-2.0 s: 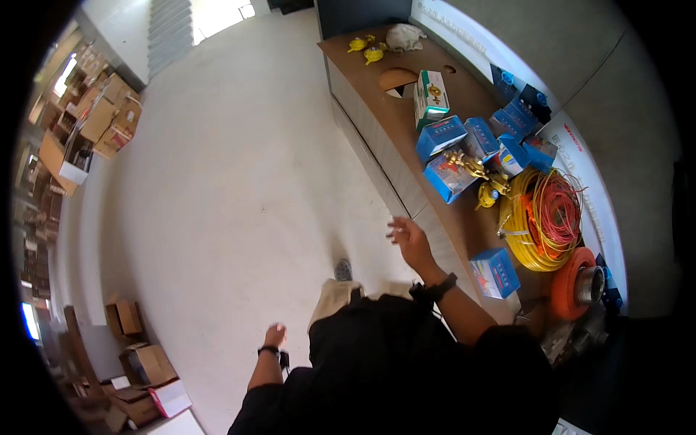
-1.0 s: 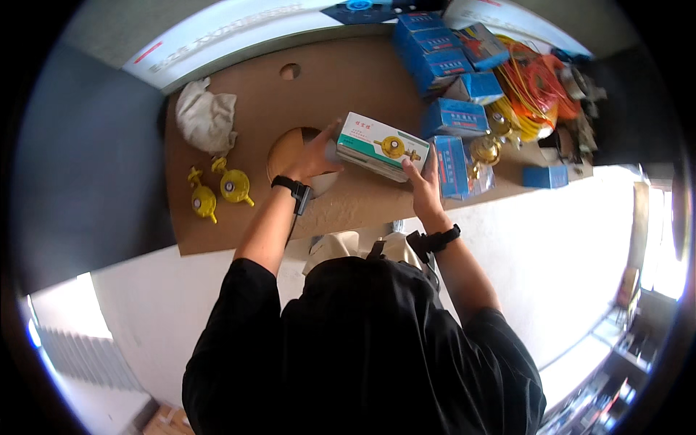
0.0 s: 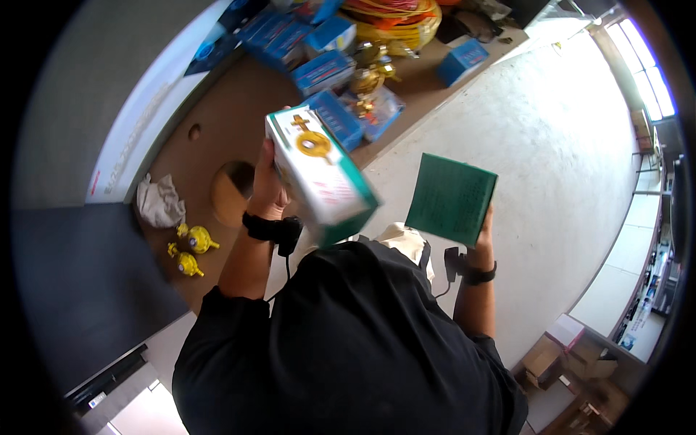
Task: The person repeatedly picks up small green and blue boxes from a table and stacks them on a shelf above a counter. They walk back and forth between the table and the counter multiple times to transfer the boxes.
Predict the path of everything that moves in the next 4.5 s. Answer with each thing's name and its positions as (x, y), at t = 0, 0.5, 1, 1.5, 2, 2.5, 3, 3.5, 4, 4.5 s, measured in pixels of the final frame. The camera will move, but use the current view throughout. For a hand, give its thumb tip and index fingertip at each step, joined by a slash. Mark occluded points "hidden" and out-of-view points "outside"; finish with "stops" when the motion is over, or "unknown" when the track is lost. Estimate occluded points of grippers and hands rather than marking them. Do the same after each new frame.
green and white regulator box: (451, 199) (571, 153) (629, 97) hidden hidden hidden hidden hidden hidden hidden
green and white regulator box: (320, 172) (508, 139) (602, 85) (619, 55) (616, 32) hidden hidden hidden hidden hidden
left hand: (275, 142)/(300, 115) (521, 107)/(533, 127) (605, 74)/(613, 94) (615, 45)/(620, 53) (613, 26)/(610, 22) unknown
right hand: (453, 222)/(462, 169) (571, 153)/(581, 123) (632, 103)/(635, 89) (638, 74)/(650, 88) unknown

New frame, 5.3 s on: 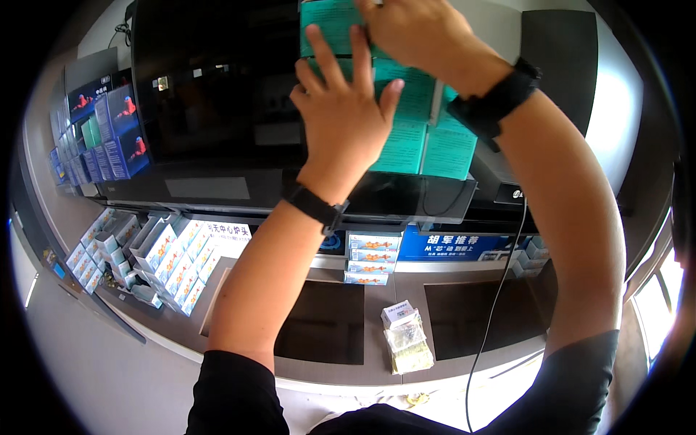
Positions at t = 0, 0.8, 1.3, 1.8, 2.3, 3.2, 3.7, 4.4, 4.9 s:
green and white regulator box: (87, 135) (87, 135) (86, 140) (110, 120) (106, 119) (83, 116) hidden hidden (500, 51)
green and white regulator box: (95, 130) (95, 130) (95, 130) (95, 130) (106, 118) (94, 100) hidden hidden (521, 53)
left hand: (398, 84)/(361, 34) (210, 224)/(203, 196) (88, 166)/(81, 142) (123, 121)/(115, 100) (111, 124)/(109, 109) (88, 119)/(78, 108) unknown
right hand: (385, 27)/(378, 4) (277, 98)/(294, 43) (122, 341)/(124, 326) (82, 196)/(83, 174) (99, 136)/(108, 105) (89, 115)/(97, 96) unknown

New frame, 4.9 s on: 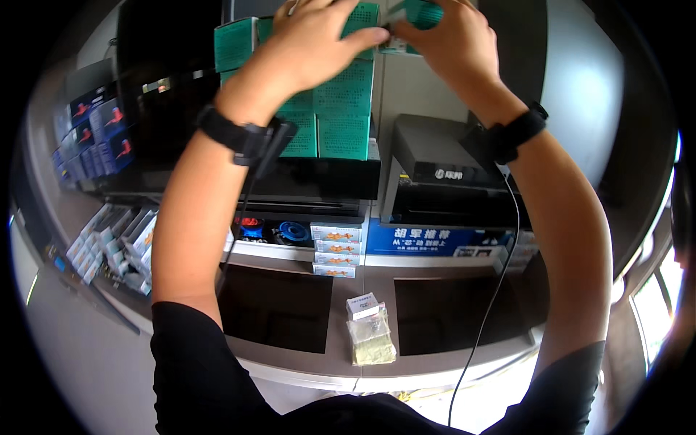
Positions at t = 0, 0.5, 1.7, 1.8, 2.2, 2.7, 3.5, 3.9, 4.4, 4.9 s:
green and white regulator box: (266, 30) (281, 39) (283, 2) outside (273, 6) hidden hidden hidden hidden hidden
green and white regulator box: (360, 24) (284, 34) (284, 34) (284, 34) (284, 34) hidden hidden hidden hidden hidden
green and white regulator box: (414, 22) (430, 17) (322, 32) (326, 31) (337, 31) hidden hidden hidden hidden hidden
left hand: (366, 37)/outside (264, 48)/(292, 9) outside (250, 2)/outside (272, 27)/outside (248, 89)/(232, 34) outside outside (106, 416)/(107, 416) (113, 427)/(116, 430)
right hand: (413, 20)/(435, 1) (432, 9)/outside (316, 37)/(343, 22) (316, 35)/(339, 18) (325, 35)/(339, 9) (337, 45)/outside outside (203, 414)/(207, 412) (186, 371)/(188, 371) (83, 323)/(86, 324)

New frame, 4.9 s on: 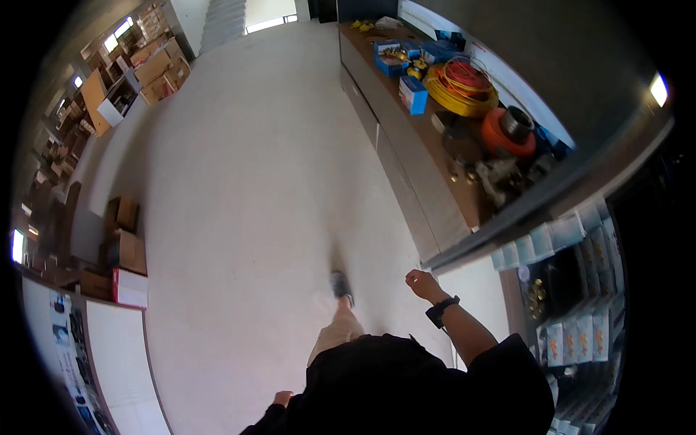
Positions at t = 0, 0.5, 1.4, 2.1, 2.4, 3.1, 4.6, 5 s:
brass gas regulator: (400, 54) (400, 54) (398, 58) (375, 19) (373, 28) (366, 30) stops
left hand: (294, 393)/(292, 393) (289, 140)/(290, 142) (309, 56)/(311, 57) (357, 30)/(361, 29) (360, 38)/(367, 34) (354, 32)/(364, 28) (382, 54)/(385, 63) (380, 55)/(387, 61)
right hand: (408, 278)/(409, 279) (383, 131)/(381, 133) (415, 64)/(414, 71) (383, 26)/(385, 28) (378, 35)/(379, 37) (359, 37)/(359, 41) (391, 79)/(392, 89) (391, 60)/(393, 70)

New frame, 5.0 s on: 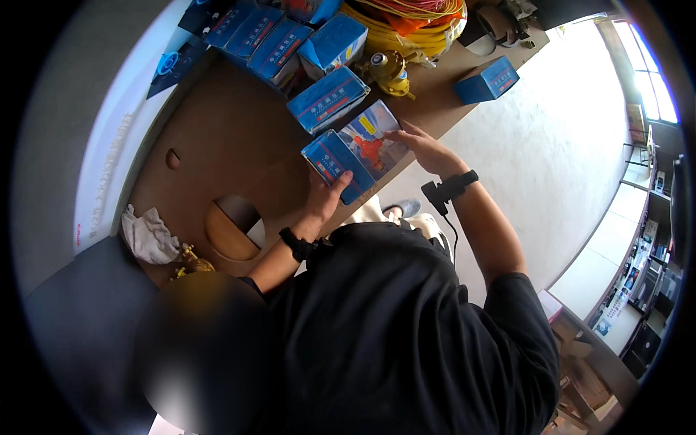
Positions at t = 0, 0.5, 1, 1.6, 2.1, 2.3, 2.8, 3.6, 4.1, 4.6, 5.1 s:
blue valve box: (337, 166) (327, 176) (344, 175) (616, 142) (637, 88) (639, 79) (646, 75) hidden hidden hidden hidden
blue valve box: (374, 138) (357, 147) (377, 147) (605, 121) (633, 94) (644, 95) (648, 86) hidden hidden hidden hidden
left hand: (349, 172)/(339, 154) (325, 174)/(319, 161) (321, 183)/(330, 161) (585, 105)/(570, 81) (619, 88)/(612, 74) (626, 90)/(621, 78) (640, 88)/(637, 77) unknown
right hand: (391, 131)/(384, 127) (366, 166)/(377, 144) (399, 131)/(369, 127) (625, 158)/(601, 106) (647, 121)/(636, 97) (652, 120)/(650, 111) (641, 83)/(650, 89) (637, 57)/(635, 54) unknown

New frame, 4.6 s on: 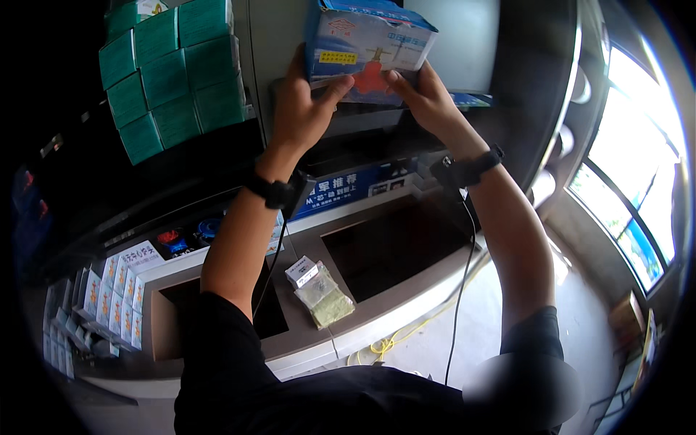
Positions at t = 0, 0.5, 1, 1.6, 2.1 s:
blue valve box: (368, 57) (359, 56) (331, 48) (297, 67) hidden
left hand: (355, 78)/(332, 50) (331, 78)/(308, 74) (326, 84)/(320, 86) (288, 350)/(295, 338) outside
right hand: (386, 77)/(389, 56) (364, 78)/(350, 67) (333, 64)/(328, 58) (284, 245)/(264, 237) (207, 412)/(207, 409)

